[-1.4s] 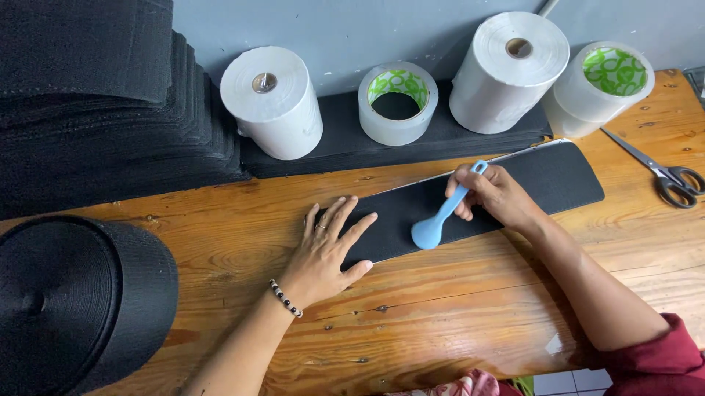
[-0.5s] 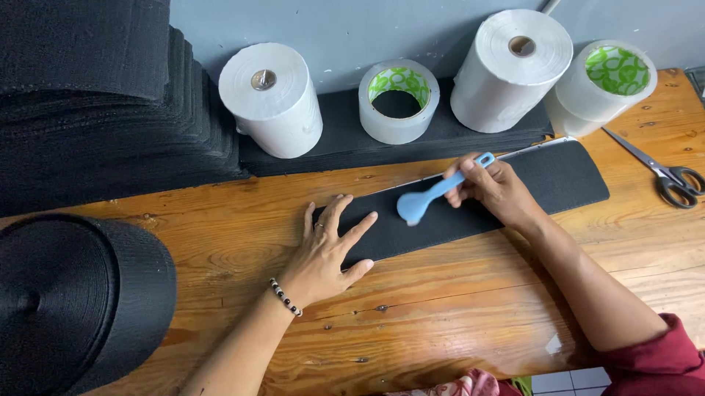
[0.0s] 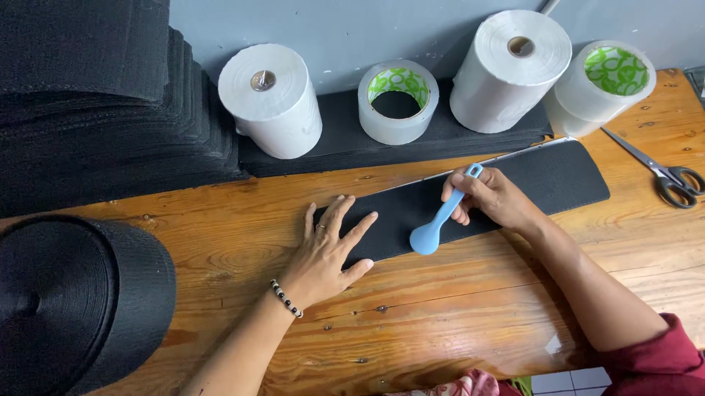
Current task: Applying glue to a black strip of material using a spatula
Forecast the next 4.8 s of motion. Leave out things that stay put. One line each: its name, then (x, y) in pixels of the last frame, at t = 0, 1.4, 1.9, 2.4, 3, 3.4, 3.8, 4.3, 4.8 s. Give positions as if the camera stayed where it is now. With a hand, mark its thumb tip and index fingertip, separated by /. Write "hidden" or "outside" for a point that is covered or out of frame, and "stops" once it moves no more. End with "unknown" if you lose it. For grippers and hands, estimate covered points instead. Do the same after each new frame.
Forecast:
light blue plastic spatula brush: (443, 213) (443, 216) (439, 175) (438, 172) (436, 178) (443, 212) (437, 171) (435, 199) (438, 211)
long black strip with white edging: (466, 204) (473, 204) (475, 204) (475, 203) stops
right hand: (454, 175)/(444, 196) (452, 177)/(444, 199) (470, 154)/(449, 162) (467, 154)/(446, 160) (465, 158)/(444, 167) (455, 173)/(442, 196) (466, 157)/(445, 161) (457, 169)/(439, 185) (452, 176)/(439, 197)

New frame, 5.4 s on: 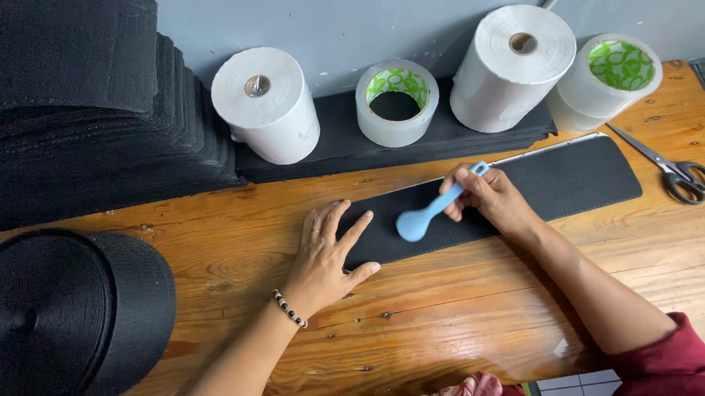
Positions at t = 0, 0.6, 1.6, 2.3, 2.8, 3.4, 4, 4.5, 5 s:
light blue plastic spatula brush: (438, 205) (435, 185) (434, 210) (430, 201) (429, 215) (421, 218) (421, 216) (415, 203) (410, 191)
left hand: (377, 265)/(371, 213) (373, 266)/(370, 218) (376, 267)/(372, 218) (376, 268)/(372, 217) (376, 268)/(372, 217) (375, 267)/(372, 216) (368, 266)/(365, 211) (367, 266)/(360, 209) (369, 266)/(357, 208)
right hand: (458, 171)/(442, 190) (463, 161)/(442, 173) (451, 180)/(437, 198) (452, 176)/(435, 188) (437, 183)/(427, 203) (434, 185)/(422, 203) (436, 182)/(422, 202) (437, 175)/(420, 189) (437, 175)/(418, 180)

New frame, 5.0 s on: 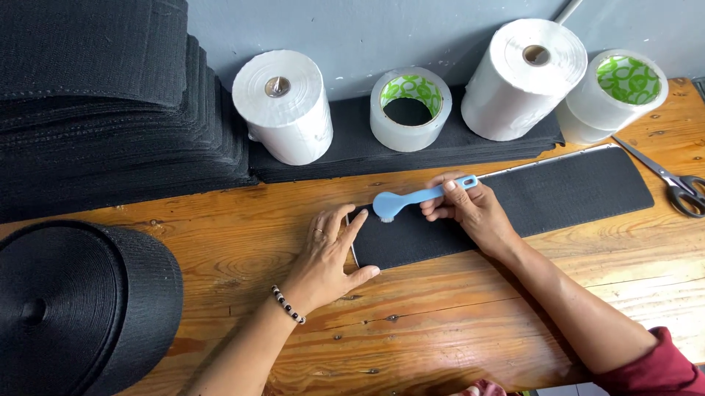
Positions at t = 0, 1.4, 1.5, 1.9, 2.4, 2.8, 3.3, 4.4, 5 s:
light blue plastic spatula brush: (420, 196) (417, 230) (415, 229) (415, 220) (409, 213) (409, 201) (408, 198) (393, 225) (397, 217)
left hand: (377, 269)/(366, 212) (384, 273)/(370, 214) (385, 273)/(370, 212) (386, 273)/(365, 201) (388, 272)/(363, 197) (387, 272)/(363, 196) (389, 271)/(361, 196) (385, 282)/(353, 195) (382, 283)/(356, 196)
right hand: (447, 182)/(427, 185) (431, 198)/(419, 215) (431, 199)/(418, 216) (433, 193)/(418, 205) (431, 192)/(412, 202) (433, 190)/(414, 193) (430, 183)/(413, 188) (416, 208)/(398, 216) (421, 199)/(398, 208)

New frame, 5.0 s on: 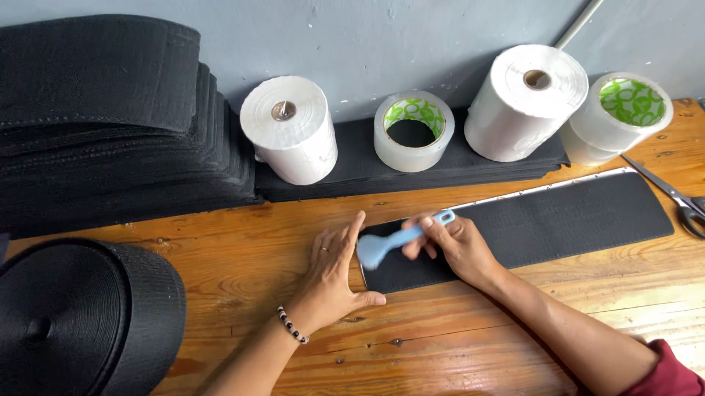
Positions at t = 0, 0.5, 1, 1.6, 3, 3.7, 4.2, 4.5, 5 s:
light blue plastic spatula brush: (401, 238) (407, 231) (420, 228) (527, 201) (534, 214) (494, 237) (503, 241) (509, 246) (486, 274)
long black strip with white edging: (512, 232) (510, 235) (500, 239) (463, 250) (436, 247) (429, 243) stops
left hand: (386, 305)/(360, 216) (383, 298)/(366, 219) (366, 303)/(363, 232) (326, 302)/(328, 231) (334, 286)/(335, 226) stops
right hand: (425, 219)/(402, 228) (431, 212)/(411, 223) (439, 204)/(422, 217) (550, 168)/(531, 192) (580, 188)/(555, 202) (514, 208)/(497, 228) (519, 206)/(504, 230) (519, 207)/(508, 236) (483, 236)/(481, 265)

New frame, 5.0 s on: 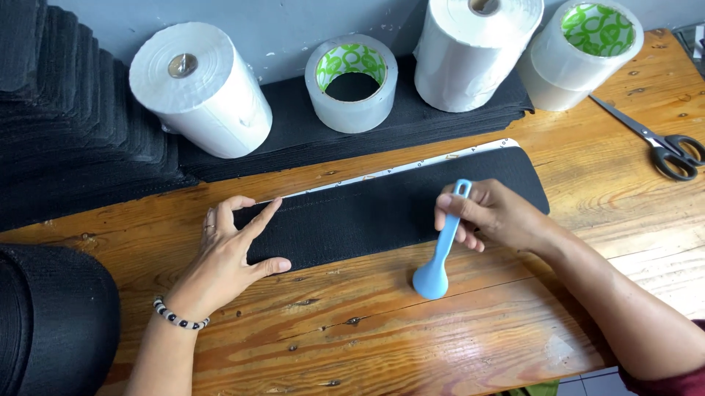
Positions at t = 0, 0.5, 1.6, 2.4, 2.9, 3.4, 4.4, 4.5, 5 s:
light blue plastic spatula brush: (445, 240) (456, 209) (422, 203) (433, 207) (443, 176) (440, 163) stops
left hand: (286, 264)/(279, 201) (288, 265)/(280, 201) (286, 264)/(278, 201) (286, 264)/(277, 202) (285, 265)/(276, 201) (389, 254)/(388, 244) (414, 228)/(410, 235) (414, 225)/(409, 230) (407, 226)/(401, 231)
right hand: (439, 199)/(439, 230) (469, 171)/(458, 198) (447, 178)/(430, 192) (451, 178)/(435, 197) (485, 139)/(457, 162) (479, 137)/(450, 154) (472, 140)/(444, 153) stops

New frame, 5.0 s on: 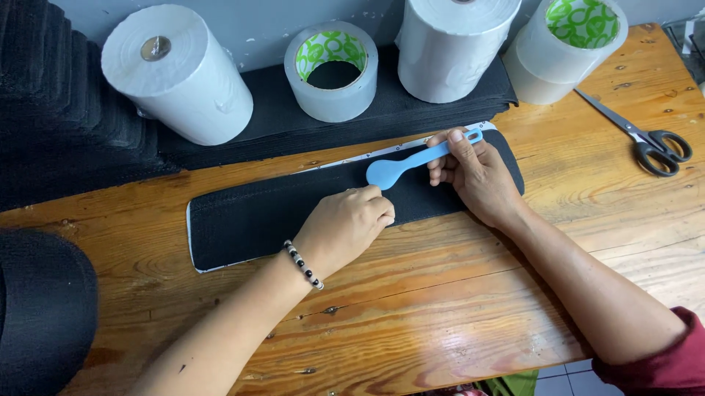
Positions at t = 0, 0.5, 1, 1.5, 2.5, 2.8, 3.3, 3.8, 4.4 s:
light blue plastic spatula brush: (420, 158) (420, 159) (420, 158) (446, 179) (445, 187) (444, 198) (450, 179) (423, 200) (454, 185)
left hand: (387, 217)/(381, 222) (402, 221)/(398, 228) (387, 214)/(379, 221) (354, 225)/(343, 168) stops
right hand: (453, 131)/(426, 144) (454, 132)/(427, 145) (453, 133)/(426, 146) (467, 131)/(446, 157) (462, 145)/(446, 170) (455, 151)/(444, 180) (473, 135)/(455, 160) (437, 174)/(428, 192) (466, 157)/(455, 175)

